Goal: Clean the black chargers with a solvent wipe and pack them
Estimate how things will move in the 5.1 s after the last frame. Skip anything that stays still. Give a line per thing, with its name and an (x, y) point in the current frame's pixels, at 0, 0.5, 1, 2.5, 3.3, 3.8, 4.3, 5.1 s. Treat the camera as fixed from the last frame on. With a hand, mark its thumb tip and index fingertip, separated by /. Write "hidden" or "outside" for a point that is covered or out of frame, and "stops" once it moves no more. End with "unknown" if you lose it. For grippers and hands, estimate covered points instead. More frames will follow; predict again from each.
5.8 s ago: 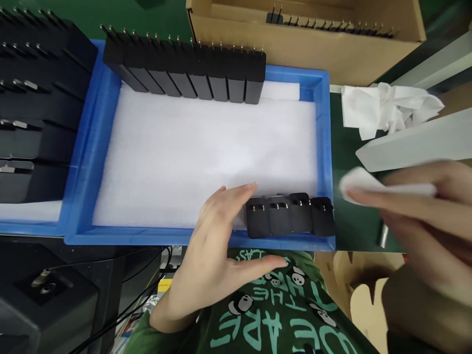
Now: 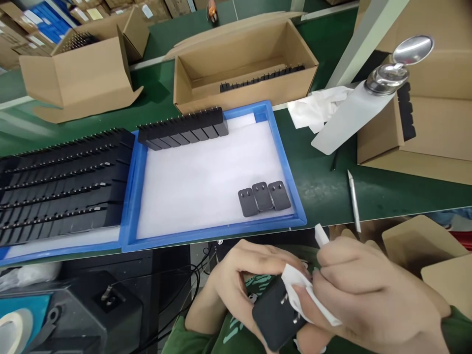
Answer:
white cloth wipe: hidden hidden (364, 231) (350, 216) (291, 187) (272, 177) (287, 202) hidden
black two-pin charger: (279, 313) (279, 311) (265, 252) hidden hidden hidden hidden hidden
left hand: outside/(301, 276) outside/(309, 272) (288, 291)/(263, 224) unknown

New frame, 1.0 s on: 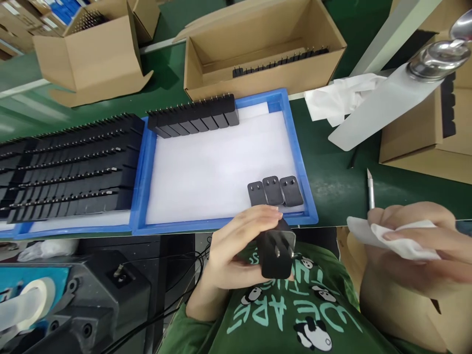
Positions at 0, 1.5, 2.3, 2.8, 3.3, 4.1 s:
white cloth wipe: (391, 237) (370, 219) (305, 184) (285, 172) (299, 199) hidden
right hand: (466, 269)/(371, 239) (395, 215)/(378, 211) (303, 205)/(294, 170) (299, 173)/(275, 176) (302, 203)/(297, 210) unknown

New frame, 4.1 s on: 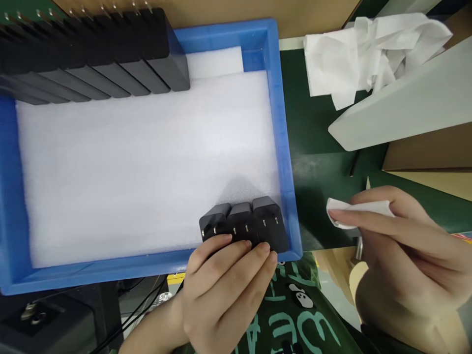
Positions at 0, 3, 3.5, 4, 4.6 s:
white cloth wipe: hidden (361, 219) (355, 255) outside hidden
black two-pin charger: (215, 223) (214, 292) outside outside outside
black two-pin charger: (242, 222) (244, 235) stops
left hand: (258, 264)/(277, 264) (215, 303)/(185, 270) unknown

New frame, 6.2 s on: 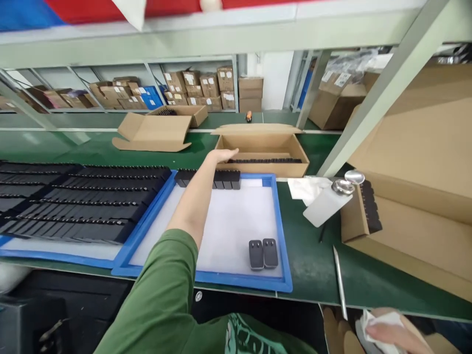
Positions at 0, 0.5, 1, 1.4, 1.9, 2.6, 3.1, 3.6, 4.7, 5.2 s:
white cloth wipe: (322, 276) (319, 265) (302, 252) (295, 251) (280, 255) (279, 254) (281, 255) (284, 256) (294, 259) (280, 236)
left hand: (245, 153)/(240, 151) (257, 276)/(251, 217) (268, 269)/(261, 224) (265, 272)/(261, 226) (266, 269)/(261, 225) (263, 268)/(266, 238) (268, 269)/(269, 240) (267, 268)/(270, 241) (268, 273)/(262, 228) (264, 269)/(265, 237)

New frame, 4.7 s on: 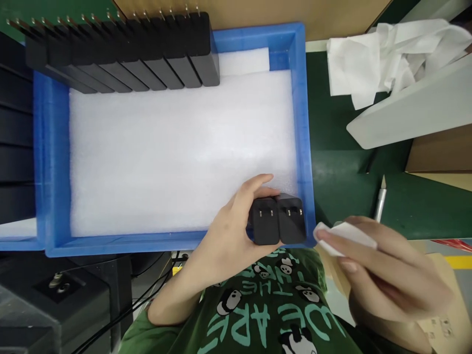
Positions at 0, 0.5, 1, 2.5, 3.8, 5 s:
white cloth wipe: (343, 236) (318, 186) hidden (366, 201) (348, 245) (245, 314)
black two-pin charger: (265, 220) (265, 221) (264, 221) (266, 228) (252, 262) (256, 224)
black two-pin charger: (291, 220) (291, 220) (289, 215) (293, 225) (289, 257) (282, 224)
left hand: (282, 241)/(274, 177) (276, 233)/(278, 190) (278, 234)/(277, 191) (279, 234)/(292, 201) (283, 271)/(258, 229) (255, 233)/(266, 208)
right hand: (332, 252)/(318, 234) (321, 209)/(295, 201) unknown

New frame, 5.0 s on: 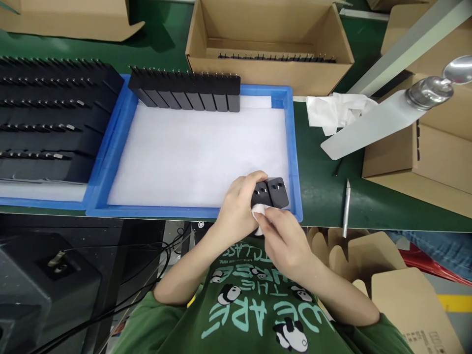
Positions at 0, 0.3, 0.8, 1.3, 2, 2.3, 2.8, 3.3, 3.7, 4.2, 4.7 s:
white cloth wipe: (259, 212) (257, 210) (298, 208) (285, 192) (342, 208) stops
black two-pin charger: (260, 194) (259, 192) (261, 200) (261, 201) (266, 216) (279, 228) (282, 245) (282, 252) (282, 243) (280, 236) (267, 225)
black two-pin charger: (278, 193) (276, 191) (279, 196) (276, 190) (290, 214) (308, 229) (318, 248) (318, 257) (318, 244) (310, 232) (287, 199)
left hand: (258, 204)/(269, 179) (258, 203)/(266, 178) (271, 208)/(274, 179) (272, 206)/(276, 183) (280, 227)/(289, 191) (299, 247)/(307, 200) (307, 276)/(318, 211) (306, 272)/(332, 226) (309, 271)/(315, 214) (299, 257)/(313, 204) (300, 268)/(269, 179)
right hand: (268, 226)/(258, 212) (266, 222)/(255, 212) (307, 218)/(292, 205) (284, 213)/(275, 200) (315, 219)/(337, 183) (306, 256)/(316, 198) (314, 286)/(333, 218) (313, 293)/(333, 220) (317, 283)/(329, 211) (295, 258)/(317, 210) (284, 217)/(292, 183)

